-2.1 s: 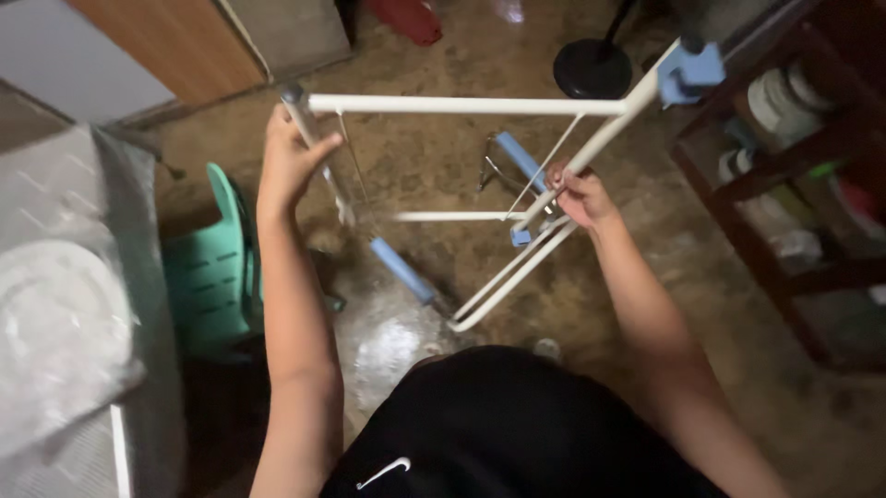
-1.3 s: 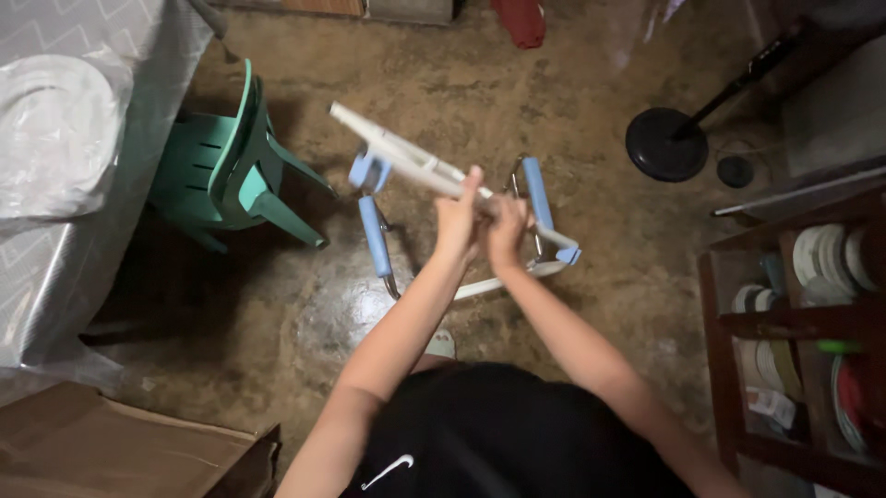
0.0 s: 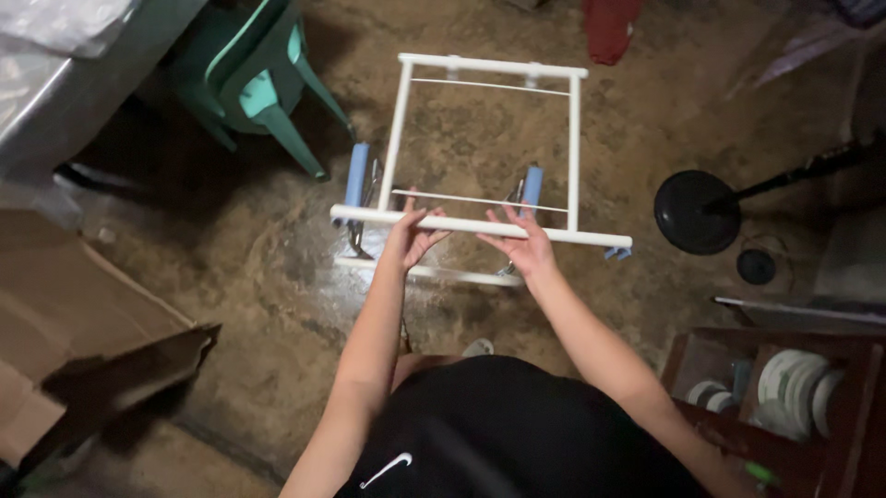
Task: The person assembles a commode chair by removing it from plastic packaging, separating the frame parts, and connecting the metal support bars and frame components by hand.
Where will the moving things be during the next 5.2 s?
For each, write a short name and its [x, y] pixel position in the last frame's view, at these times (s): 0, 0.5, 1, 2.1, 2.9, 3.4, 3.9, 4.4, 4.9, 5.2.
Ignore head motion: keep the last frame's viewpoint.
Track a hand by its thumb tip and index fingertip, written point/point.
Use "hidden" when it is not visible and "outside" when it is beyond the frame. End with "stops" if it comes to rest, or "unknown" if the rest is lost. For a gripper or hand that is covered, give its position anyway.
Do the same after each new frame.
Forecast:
white rectangular seat support frame: [485, 145] [466, 152] [453, 166] [437, 177] [441, 188] [442, 190] [446, 184] [439, 181] stops
left hand: [418, 214]/[412, 188] [403, 269]/[411, 270] [394, 288]/[401, 283] [403, 231]/[396, 212] [401, 228]/[400, 215] [406, 233]/[400, 213] [405, 225]/[402, 206] [401, 223]/[397, 200] stops
right hand: [517, 218]/[523, 199] [486, 220]/[496, 198] [463, 219]/[475, 202] [483, 252]/[473, 240] [476, 258]/[476, 247] [477, 262]/[481, 249] [493, 247]/[486, 242] [490, 241]/[481, 240] stops

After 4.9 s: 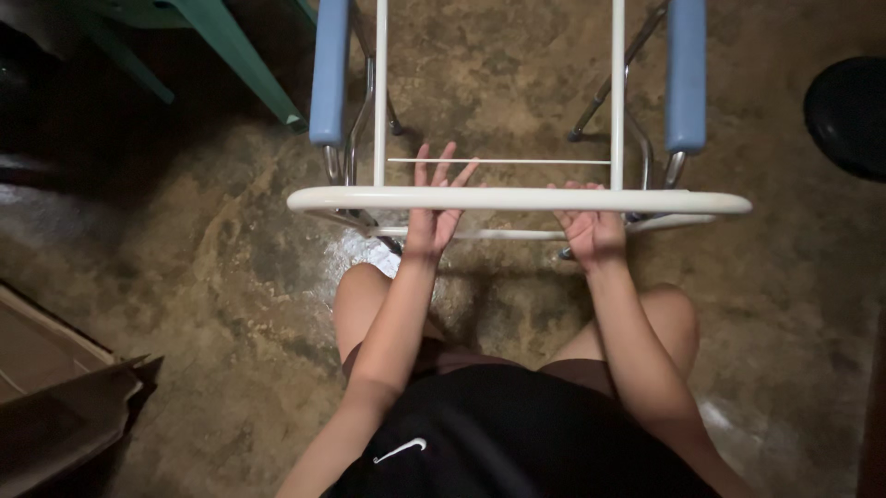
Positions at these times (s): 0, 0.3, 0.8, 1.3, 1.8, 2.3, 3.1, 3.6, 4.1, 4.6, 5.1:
white rectangular seat support frame: [498, 83] [500, 83] [500, 84] [497, 86] [499, 74] [459, 28] [497, 116] [502, 141] [490, 165] [494, 169] [494, 152]
left hand: [441, 183]/[426, 145] [437, 174]/[426, 142] [428, 169]/[426, 141] [428, 168]/[423, 141] [431, 166]/[423, 137] [382, 122]/[365, 69] [450, 191]/[435, 157] [460, 226]/[445, 191] [446, 242]/[436, 211] [443, 246]/[434, 212] [436, 244]/[427, 211]
right hand: [603, 190]/[589, 191] [604, 187]/[591, 186] [598, 191]/[588, 182] [594, 189]/[583, 184] [600, 185]/[592, 178] [551, 176]/[542, 171] [568, 229]/[562, 226] [580, 238]/[573, 235] [566, 247]/[556, 244] stops

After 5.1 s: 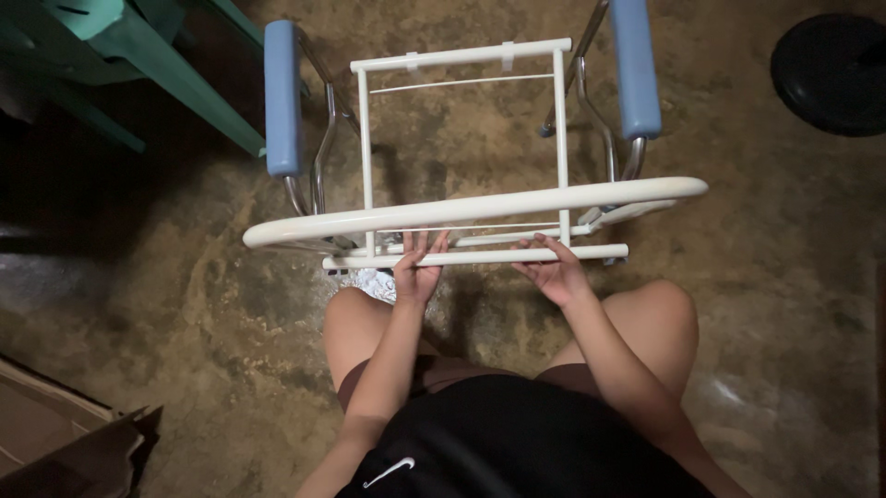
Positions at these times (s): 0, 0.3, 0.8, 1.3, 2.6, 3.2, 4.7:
white rectangular seat support frame: [465, 155] [468, 152] [460, 173] [452, 192] [454, 197] [459, 191] [239, 282]
left hand: [421, 253]/[409, 221] [425, 251]/[411, 221] [421, 250]/[408, 221] [419, 244]/[407, 221] [445, 238]/[453, 254] [434, 217]/[443, 224] outside
right hand: [548, 239]/[537, 239] [563, 233]/[530, 246] [544, 251]/[554, 256] [542, 240]/[532, 229] [507, 250]/[505, 221] [455, 242]/[441, 221] [88, 333]/[97, 313]

